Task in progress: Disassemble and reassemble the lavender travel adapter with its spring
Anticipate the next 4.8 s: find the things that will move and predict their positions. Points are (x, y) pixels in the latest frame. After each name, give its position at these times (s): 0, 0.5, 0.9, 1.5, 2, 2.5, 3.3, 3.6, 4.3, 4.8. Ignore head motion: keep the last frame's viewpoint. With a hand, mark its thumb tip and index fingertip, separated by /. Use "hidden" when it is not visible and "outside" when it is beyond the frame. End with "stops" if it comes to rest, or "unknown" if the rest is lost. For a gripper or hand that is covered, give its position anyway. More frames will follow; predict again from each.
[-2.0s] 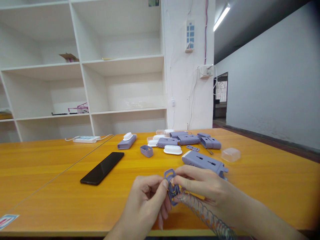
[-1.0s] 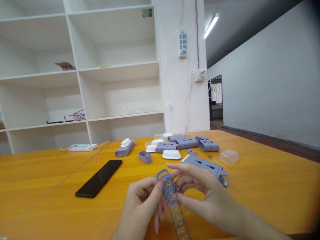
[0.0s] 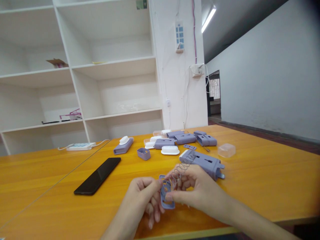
small lavender slotted plate: (166, 192) (164, 183) (164, 184) (165, 183) (164, 180) (164, 182) (162, 180) (162, 180) (162, 181) (163, 178)
metal coil spring: (180, 170) (195, 178) (202, 189) (201, 182) (203, 186) (205, 188) (199, 188) (201, 190) (200, 188) (200, 183)
left hand: (165, 177)/(161, 202) (164, 176)/(161, 172) (163, 179)/(163, 166) (165, 180)/(165, 165) (163, 178)/(162, 163) (165, 179)/(165, 165) (163, 176)/(161, 165) (163, 177)/(162, 165) (162, 180)/(163, 168) (168, 186)/(164, 168)
right hand: (165, 199)/(167, 187) (165, 190)/(166, 179) (167, 187)/(169, 179) (168, 180)/(172, 179) (168, 186)/(172, 183) (167, 186)/(168, 181) (165, 185)/(166, 184) (164, 184)/(166, 181) (163, 182)/(165, 182) (164, 180)/(165, 180)

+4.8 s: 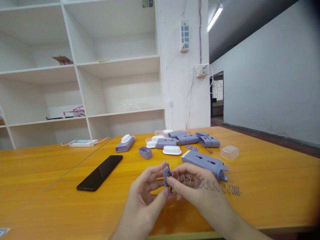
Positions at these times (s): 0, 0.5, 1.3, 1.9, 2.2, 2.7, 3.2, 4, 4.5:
small lavender slotted plate: (167, 177) (166, 180) (171, 202) (171, 202) (171, 201) (171, 201) (172, 198) (171, 195) (171, 199)
metal coil spring: (205, 184) (203, 183) (182, 179) (183, 177) (184, 177) (187, 179) (189, 179) (188, 178) (186, 180)
left hand: (173, 186)/(168, 167) (173, 185)/(167, 170) (178, 191)/(171, 179) (185, 198)/(175, 180) (183, 196)/(176, 182) (183, 196)/(176, 183) (179, 202)/(177, 184) (172, 198)/(170, 183) (171, 203)/(171, 182)
right hand: (168, 179)/(169, 179) (165, 180)/(169, 180) (177, 205)/(175, 197) (176, 205)/(177, 197) (174, 205)/(175, 195) (177, 203)/(175, 197) (177, 203)/(176, 197) (177, 201)/(176, 196) (175, 200)/(174, 195)

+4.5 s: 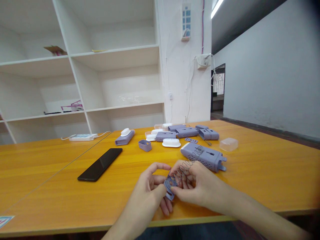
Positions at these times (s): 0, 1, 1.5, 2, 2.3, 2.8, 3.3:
small lavender slotted plate: (170, 187) (168, 171) (169, 177) (175, 180) (177, 178) (175, 177) (174, 179)
metal coil spring: (185, 169) (200, 187) (180, 159) (172, 159) (175, 159) (170, 159) (169, 161)
left hand: (169, 191)/(170, 172) (176, 175)/(166, 163) (176, 175)/(165, 164) (170, 182)/(165, 167) (173, 182)/(165, 167) (167, 180)/(166, 158) (169, 181)/(167, 161)
right hand: (174, 189)/(172, 184) (173, 184)/(169, 169) (172, 175)/(170, 164) (176, 160)/(174, 152) (196, 136)/(191, 135) (234, 129)/(232, 130) (227, 137)/(228, 133)

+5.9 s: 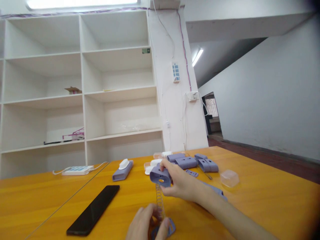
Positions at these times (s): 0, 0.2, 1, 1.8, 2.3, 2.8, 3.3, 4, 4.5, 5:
metal coil spring: hidden hidden (160, 203) (158, 209) (159, 210) (159, 211) (159, 212) (159, 211) (160, 212) (159, 214)
short lavender sleeve: (160, 177) (158, 176) (158, 177) (158, 182) stops
right hand: (164, 187)/(162, 175) (163, 188)/(159, 175) (163, 185)/(151, 166) (157, 173)/(153, 176) (158, 172)/(154, 176) (157, 173)/(154, 177) stops

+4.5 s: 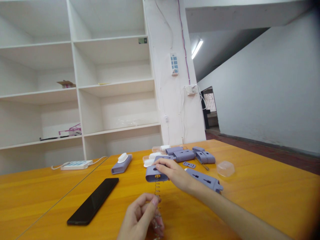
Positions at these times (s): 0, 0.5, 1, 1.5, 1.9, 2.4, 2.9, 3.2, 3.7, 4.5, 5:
small lavender slotted plate: hidden hidden hidden hidden outside outside outside outside (152, 237) hidden hidden
metal coil spring: (158, 202) (157, 204) (156, 207) (156, 211) (155, 215) (155, 217) (155, 217) (154, 215) (153, 197) (140, 194) (140, 194)
short lavender sleeve: (157, 174) (156, 175) (156, 178) (155, 182) (154, 185) (154, 186) (154, 186) (155, 182) (157, 179) (159, 184) (159, 184)
left hand: (160, 196)/(161, 204) (159, 195)/(160, 203) (158, 195)/(160, 202) (158, 195)/(158, 204) (158, 195)/(157, 204) (159, 195)/(159, 206) (159, 194)/(158, 206) (158, 195)/(158, 206) (155, 193)/(150, 191) (140, 209)/(147, 188) (143, 201)/(146, 175)
right hand: (155, 166)/(154, 172) (155, 167)/(153, 172) (155, 168)/(153, 174) (154, 172)/(155, 181) (153, 175)/(152, 182) (152, 177)/(151, 184) (152, 177)/(151, 184) (153, 172)/(155, 181) (155, 168)/(156, 176) (164, 159)/(162, 162) (200, 147)/(199, 149)

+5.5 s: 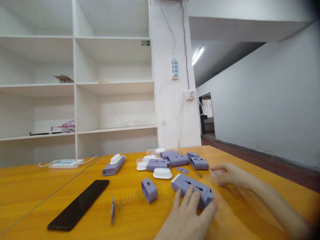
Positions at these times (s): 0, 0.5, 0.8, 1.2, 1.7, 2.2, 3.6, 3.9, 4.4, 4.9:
small lavender slotted plate: (113, 210) (113, 210) (113, 210) (113, 210) (113, 210) (113, 210) (113, 210) (113, 209) (113, 208) (154, 230)
metal coil spring: (129, 199) (129, 199) (129, 199) (129, 199) (129, 199) (129, 199) (129, 199) (129, 199) (129, 200) (154, 210)
long lavender adapter body with white end: (193, 190) (191, 194) (195, 194) (181, 200) (198, 211) (195, 209) (191, 215) (175, 211) (180, 200) (182, 195)
clear plastic cap: (218, 176) (215, 177) (213, 177) (206, 176) (197, 185) (196, 186) (182, 187) (180, 185) hidden hidden
left hand: (212, 238)/(215, 202) (215, 228)/(203, 210) (213, 236)/(204, 204) (187, 208)/(176, 194) (196, 229)/(186, 198) (197, 227)/(184, 194) outside/(183, 200) (158, 207)/(155, 191) (113, 212)/(121, 186) (139, 215)/(143, 197)
right hand: (218, 183)/(210, 173) (215, 183)/(210, 176) (214, 184)/(207, 173) (203, 179)/(205, 179) (191, 178)/(189, 182) (189, 183)/(187, 187) (194, 184)/(182, 177) (191, 200)/(174, 200) (184, 188)/(183, 195) (184, 218)/(173, 181)

